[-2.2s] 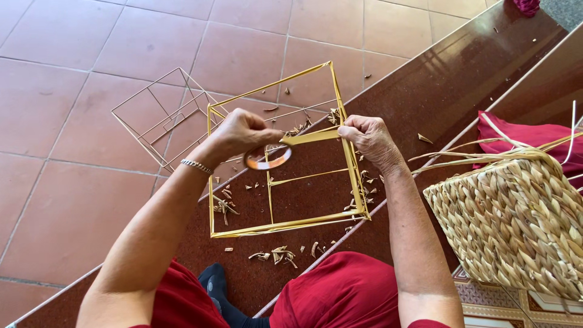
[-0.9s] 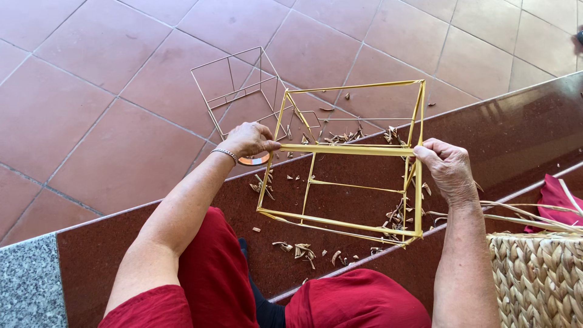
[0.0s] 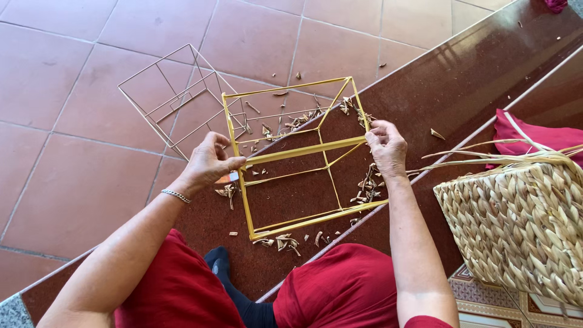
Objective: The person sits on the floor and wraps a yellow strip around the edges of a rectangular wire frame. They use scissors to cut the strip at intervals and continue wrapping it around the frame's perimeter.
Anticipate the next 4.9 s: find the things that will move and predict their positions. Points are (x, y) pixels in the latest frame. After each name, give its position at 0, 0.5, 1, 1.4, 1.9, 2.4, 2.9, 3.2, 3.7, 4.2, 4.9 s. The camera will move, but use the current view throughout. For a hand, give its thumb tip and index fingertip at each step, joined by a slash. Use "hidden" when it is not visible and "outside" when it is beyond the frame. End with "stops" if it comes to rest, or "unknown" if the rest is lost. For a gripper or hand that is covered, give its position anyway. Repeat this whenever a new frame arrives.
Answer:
yellow-wrapped rectangular wire frame: (302, 159) (303, 158) (306, 160) (299, 160) (302, 162) (303, 155) (307, 153) (312, 148) (312, 148) (316, 150) (324, 158)
roll of yellow tape: (224, 176) (214, 172) (204, 169) (199, 177) hidden hidden hidden (267, 189) stops
left hand: (243, 160)/(232, 149) (252, 165)/(240, 161) (251, 159)/(246, 161) (248, 164)/(244, 161) (256, 173)/(250, 173) (256, 172)/(253, 171) (270, 180)/(258, 169) (309, 244)/(310, 232) (317, 240)/(313, 239) (320, 239)/(320, 237) (324, 242)/(313, 228)
right hand: (368, 133)/(370, 126) (363, 136)/(363, 139) (308, 147)/(311, 153) (261, 157)/(263, 158) (363, 134)/(366, 143) (372, 128)/(372, 128) (394, 202)/(387, 208) (394, 207)/(385, 200) (385, 208)/(379, 205) (365, 216)/(355, 215) (406, 246)/(398, 248)

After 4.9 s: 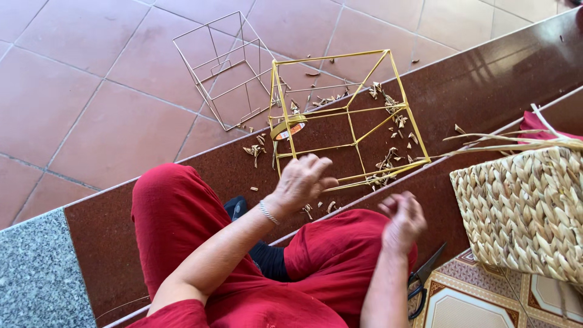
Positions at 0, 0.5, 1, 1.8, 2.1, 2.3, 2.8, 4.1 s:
roll of yellow tape: (288, 128) (287, 124) (278, 132) (264, 145) (264, 148) (265, 149) (256, 160) hidden
large black scissors: (420, 279) (421, 264) (420, 278) (311, 196) (301, 176) (294, 167) (315, 177) (427, 289)
left hand: (332, 178)/(324, 164) (280, 124)/(281, 117) (280, 131)/(279, 126) (274, 133)/(274, 130) (275, 132)/(274, 132) (276, 132)/(275, 132) (274, 146)/(271, 145) (313, 196)/(311, 194)
right hand: (407, 199)/(400, 201) (405, 263)/(422, 266) (409, 275)/(429, 280) (336, 200)/(310, 199) (315, 167)/(298, 182) (307, 156)/(292, 173) (329, 184)/(316, 172) (433, 240)/(442, 239)

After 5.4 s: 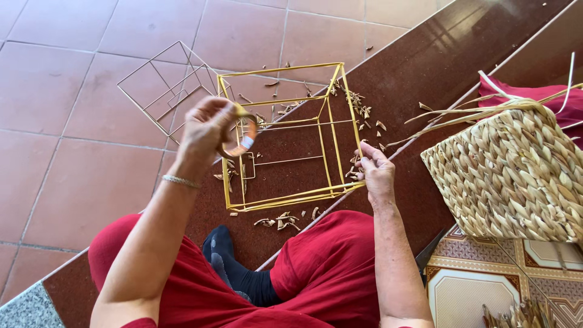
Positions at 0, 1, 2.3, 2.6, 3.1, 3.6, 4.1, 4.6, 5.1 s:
roll of yellow tape: (237, 133) (273, 181) (299, 127) (294, 127) (241, 127) (196, 138) (203, 136) stops
left hand: (233, 107)/(236, 110) (296, 190)/(291, 160) (309, 126)/(300, 128) (301, 127)/(294, 134) (254, 108)/(252, 116) (243, 140)/(230, 125) (246, 131)/(246, 132) (253, 139)/(245, 141) (253, 140)/(245, 144)
right hand: (362, 158)/(361, 144) (326, 161)/(327, 163) (350, 114)/(351, 118) (351, 117)/(354, 117) (357, 121)/(364, 117) (357, 123)/(361, 121) (356, 122)/(348, 123) (340, 130)/(345, 129) (339, 123)/(343, 127)

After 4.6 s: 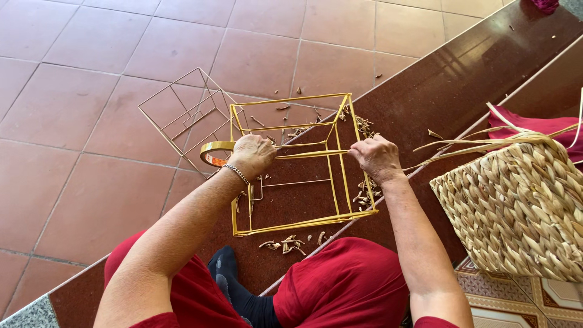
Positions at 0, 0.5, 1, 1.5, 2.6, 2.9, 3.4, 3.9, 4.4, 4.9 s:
yellow-wrapped rectangular wire frame: (301, 164) (297, 162) (294, 160) (294, 162) (300, 156) (301, 157) (301, 159) (301, 159) (288, 158) (288, 158)
roll of yellow tape: (219, 154) (219, 154) (219, 154) (219, 154) (217, 159) (220, 166) (220, 173) (223, 178) (224, 182) (216, 181)
left hand: (263, 157)/(255, 159) (263, 158)/(255, 161) (258, 154)/(249, 158) (261, 158)/(254, 159) (243, 145)/(237, 149) (242, 142)/(236, 145) (231, 147)/(230, 154) (240, 158)/(238, 156) (240, 159)/(238, 157) (238, 158)/(231, 159)
right hand: (350, 150)/(355, 150) (349, 144)/(353, 148) (294, 147)/(297, 149) (356, 139)/(353, 146) (295, 152)/(294, 140) (260, 156)/(262, 156) (272, 160)/(272, 157) (251, 162)/(259, 163) (272, 153)/(274, 144) (418, 294)/(428, 294)

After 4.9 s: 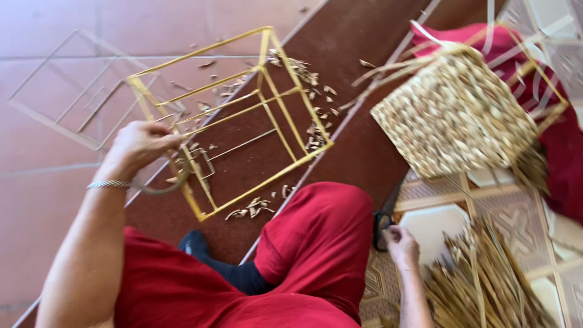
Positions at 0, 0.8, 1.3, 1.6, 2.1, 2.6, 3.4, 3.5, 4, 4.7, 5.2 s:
yellow-wrapped rectangular wire frame: (232, 123) (232, 123) (232, 123) (232, 123) (232, 123) (232, 123) (232, 123) (232, 123) (232, 123) (246, 92) (235, 98)
roll of yellow tape: (160, 169) (159, 170) (177, 179) (179, 183) (182, 182) (161, 183) (179, 176) (166, 174) (103, 174) (103, 222) (127, 237)
large black scissors: (384, 221) (397, 219) (268, 201) (219, 197) (213, 185) (277, 192) (385, 230) (386, 225) (386, 233) stops
left hand: (180, 140)/(173, 142) (174, 142)/(172, 145) (186, 153)/(186, 151) (186, 156)/(186, 156) (189, 156)/(189, 155) (162, 153)/(163, 153) (178, 144)/(179, 146) (158, 144)/(159, 146) (49, 155)/(50, 155) (60, 202)/(66, 200) (103, 205)/(106, 205)
right hand: (383, 230)/(391, 228) (391, 219)/(398, 216) (311, 201)/(266, 200) (243, 184)/(221, 202) (228, 168)/(209, 188) (295, 206)/(276, 188) (378, 242)/(394, 226) (382, 234)/(395, 221) (198, 218)/(208, 193) (358, 99)/(343, 110) (344, 135)/(337, 140)

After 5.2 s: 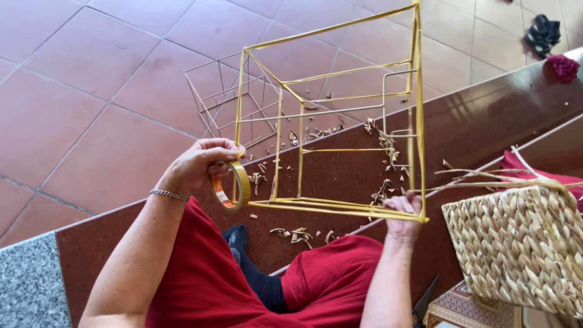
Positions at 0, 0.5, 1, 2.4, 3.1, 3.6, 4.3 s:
yellow-wrapped rectangular wire frame: (335, 123) (313, 133) (309, 145) (329, 154) stops
roll of yellow tape: (230, 184) (244, 159) (252, 176) (306, 174) (306, 185) (308, 178) (310, 171)
left hand: (234, 151)/(235, 153) (252, 131)/(251, 133) (267, 151)/(266, 155) (315, 183)/(324, 173) (305, 171)/(303, 181) (311, 172)/(312, 172) (318, 177)/(315, 171)
right hand: (418, 194)/(411, 195) (375, 189)/(367, 190) (389, 179)/(373, 178) (329, 177)/(328, 177) (342, 173)/(342, 173) (346, 175)/(343, 173) (363, 172)/(347, 168)

